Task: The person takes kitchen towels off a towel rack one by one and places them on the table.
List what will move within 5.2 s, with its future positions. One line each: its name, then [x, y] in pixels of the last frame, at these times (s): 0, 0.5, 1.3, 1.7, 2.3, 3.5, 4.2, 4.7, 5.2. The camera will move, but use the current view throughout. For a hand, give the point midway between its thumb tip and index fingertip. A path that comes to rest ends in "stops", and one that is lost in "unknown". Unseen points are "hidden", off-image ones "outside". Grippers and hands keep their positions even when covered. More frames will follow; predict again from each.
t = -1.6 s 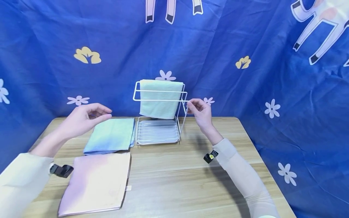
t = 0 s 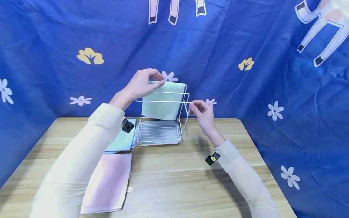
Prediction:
light green towel: [162, 100] [162, 100] [162, 100] [162, 99] [163, 98] [162, 91] [159, 85] [156, 79] [149, 72]
left hand: [154, 80] [155, 82] [154, 84] [154, 83] [153, 81] [149, 70] [142, 66] [135, 60] [123, 55]

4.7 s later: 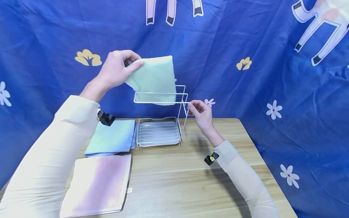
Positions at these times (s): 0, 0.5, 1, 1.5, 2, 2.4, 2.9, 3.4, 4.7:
light green towel: [153, 80] [146, 73] [136, 68] [123, 72] [109, 77] [100, 86] [94, 103] [103, 126] [153, 163]
left hand: [133, 61] [121, 56] [108, 54] [92, 56] [76, 58] [66, 68] [62, 84] [76, 105] [136, 148]

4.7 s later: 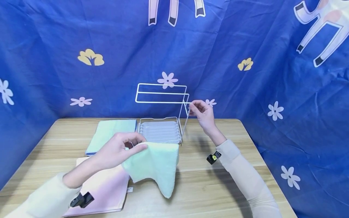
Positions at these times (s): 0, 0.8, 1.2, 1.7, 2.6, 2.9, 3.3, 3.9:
light green towel: [154, 162] [164, 180] [166, 192] [163, 186] [162, 181] [162, 180] [160, 179] [160, 178]
left hand: [137, 147] [149, 166] [152, 177] [151, 166] [154, 157] [153, 156] [151, 155] [149, 149]

